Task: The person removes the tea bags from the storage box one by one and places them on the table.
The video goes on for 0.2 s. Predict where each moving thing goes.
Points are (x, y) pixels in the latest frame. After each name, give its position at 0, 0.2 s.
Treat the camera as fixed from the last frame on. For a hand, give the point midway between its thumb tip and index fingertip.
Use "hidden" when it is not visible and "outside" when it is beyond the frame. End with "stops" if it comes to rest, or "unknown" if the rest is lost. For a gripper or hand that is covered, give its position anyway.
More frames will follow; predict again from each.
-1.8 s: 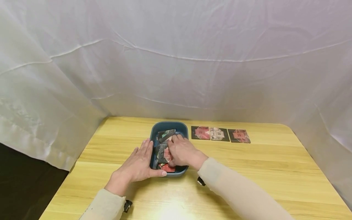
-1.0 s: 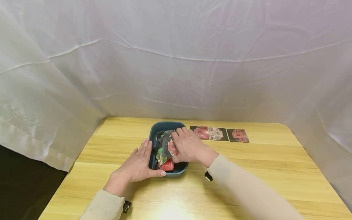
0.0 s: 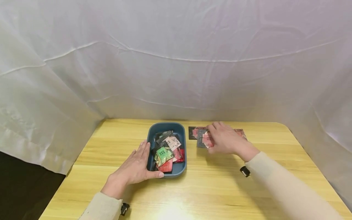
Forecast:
black tea bag with red floral label: (206, 139) (216, 136)
right hand: (209, 139) (219, 137)

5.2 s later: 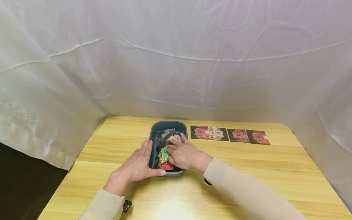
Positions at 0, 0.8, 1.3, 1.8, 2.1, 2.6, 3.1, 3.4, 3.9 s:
black tea bag with light green label: (163, 155) (169, 153) (167, 153) (167, 154) (167, 152) (173, 147) (189, 145) (199, 144) (227, 142)
right hand: (167, 153) (171, 151) (170, 152) (169, 153) (169, 153) (175, 146) (190, 143) (201, 143) (228, 141)

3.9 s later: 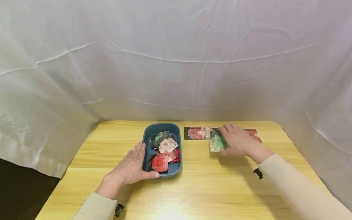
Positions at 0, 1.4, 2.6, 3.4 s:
black tea bag with light green label: (218, 141) (268, 134) stops
right hand: (220, 140) (270, 134) (267, 132) (220, 128)

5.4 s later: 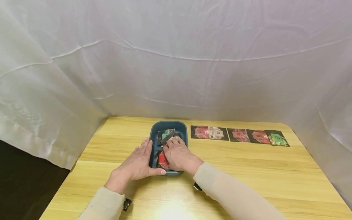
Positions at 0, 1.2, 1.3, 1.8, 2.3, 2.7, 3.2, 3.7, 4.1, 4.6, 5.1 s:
black tea bag with bright red label: (163, 159) (184, 140) (189, 139) (207, 140) (200, 149) (199, 147) stops
black tea bag with cream label: (171, 138) (171, 138) (171, 138) (171, 138) (171, 138) (171, 138) (171, 138) (171, 138) (171, 138) (168, 144) (162, 151)
right hand: (165, 157) (187, 140) (192, 139) (210, 141) (202, 147) (201, 146) (200, 146) (198, 141) (183, 139) (171, 150) (168, 153)

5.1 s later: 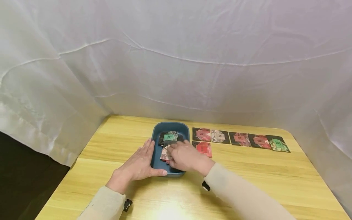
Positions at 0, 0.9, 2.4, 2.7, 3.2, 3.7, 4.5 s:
black tea bag with cream label: (167, 152) (168, 152) (172, 149) (179, 147) (207, 144) (226, 150) (221, 152)
right hand: (170, 154) (172, 152) (175, 148) (183, 146) (210, 143) (229, 149) (222, 151)

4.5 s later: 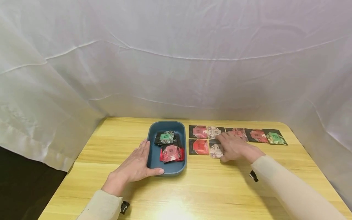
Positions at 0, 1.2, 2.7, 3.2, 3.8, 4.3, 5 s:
black tea bag with pink label: (172, 152) (172, 152) (163, 156) (164, 157) (164, 157) (164, 156) (165, 150)
right hand: (219, 147) (193, 137) (168, 158) (169, 156) (169, 157) (168, 154) (171, 150)

